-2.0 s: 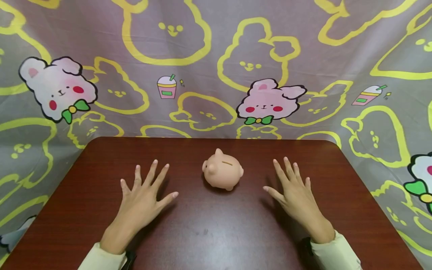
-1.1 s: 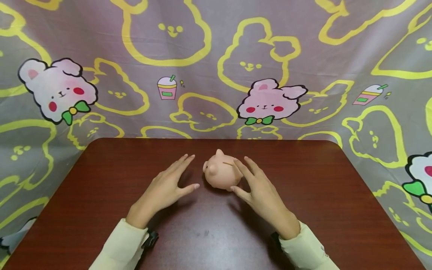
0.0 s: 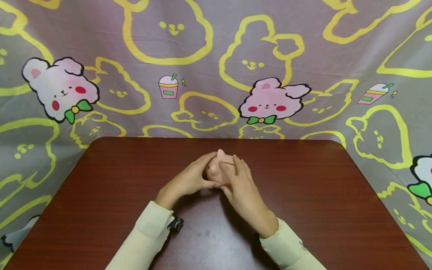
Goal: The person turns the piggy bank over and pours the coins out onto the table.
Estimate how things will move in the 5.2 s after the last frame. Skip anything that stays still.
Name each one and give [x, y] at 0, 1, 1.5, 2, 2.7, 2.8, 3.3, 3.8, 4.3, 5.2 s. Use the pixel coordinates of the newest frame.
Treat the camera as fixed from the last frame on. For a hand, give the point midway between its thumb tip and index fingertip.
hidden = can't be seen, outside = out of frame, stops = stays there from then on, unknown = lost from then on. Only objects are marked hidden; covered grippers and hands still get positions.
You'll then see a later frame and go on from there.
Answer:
left hand: [218, 168] [219, 174] [221, 174] [225, 178] [222, 173] [222, 172] [221, 172] [222, 177] [222, 181] [222, 181]
right hand: [221, 177] [219, 181] [223, 181] [230, 176] [223, 180] [222, 181] [224, 177] [235, 170] [237, 168] [234, 171]

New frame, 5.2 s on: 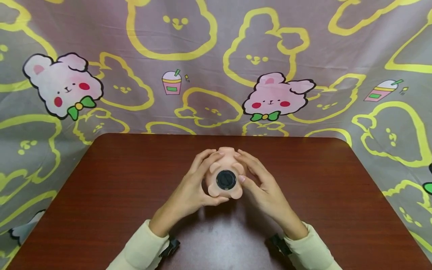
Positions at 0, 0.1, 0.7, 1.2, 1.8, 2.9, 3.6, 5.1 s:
black round plug: [226, 179] [227, 180] [230, 176] [231, 173] [233, 175] [235, 177] [246, 174] [285, 153]
right hand: [237, 167] [238, 167] [238, 171] [232, 177] [231, 180] [233, 179] [244, 176] [286, 152]

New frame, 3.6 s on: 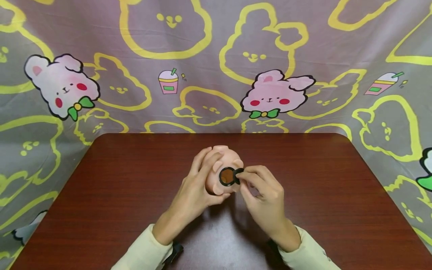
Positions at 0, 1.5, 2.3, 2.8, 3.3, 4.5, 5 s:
black round plug: [240, 175] [283, 152] [281, 157] stops
right hand: [240, 176] [285, 151] [281, 156] [282, 153] [281, 149] [229, 160] [229, 163]

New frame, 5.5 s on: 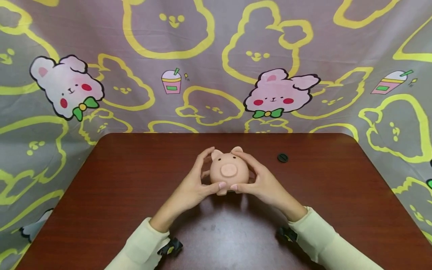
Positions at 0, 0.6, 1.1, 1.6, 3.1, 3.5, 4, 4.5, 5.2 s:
left hand: [219, 166] [225, 173] [225, 177] [227, 180] [225, 180] [225, 182] [226, 172] [228, 169] [226, 178]
right hand: [231, 169] [231, 175] [233, 171] [233, 172] [230, 182] [231, 185] [237, 170] [237, 167] [232, 181]

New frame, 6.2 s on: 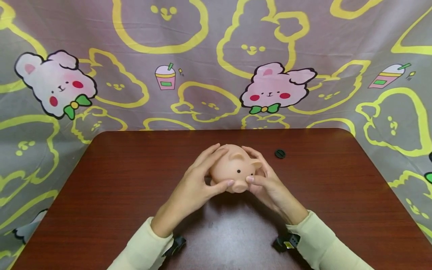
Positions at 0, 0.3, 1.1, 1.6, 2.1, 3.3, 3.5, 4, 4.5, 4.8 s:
right hand: [243, 162] [240, 164] [235, 168] [244, 161] [243, 162] [233, 175] [233, 175] [241, 162] [243, 158] [242, 158]

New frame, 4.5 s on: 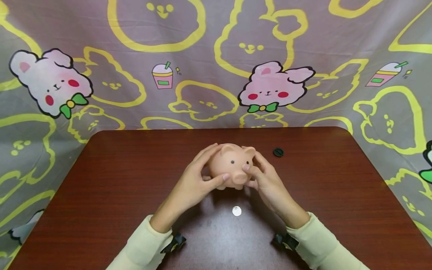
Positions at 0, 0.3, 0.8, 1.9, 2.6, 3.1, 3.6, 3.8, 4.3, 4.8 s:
left hand: [225, 160] [224, 161] [224, 163] [228, 180] [230, 176] [227, 174] [230, 170] [230, 168] [232, 174] [230, 184]
right hand: [241, 157] [240, 157] [236, 159] [231, 181] [239, 161] [237, 168] [235, 168] [234, 168] [234, 174] [235, 181]

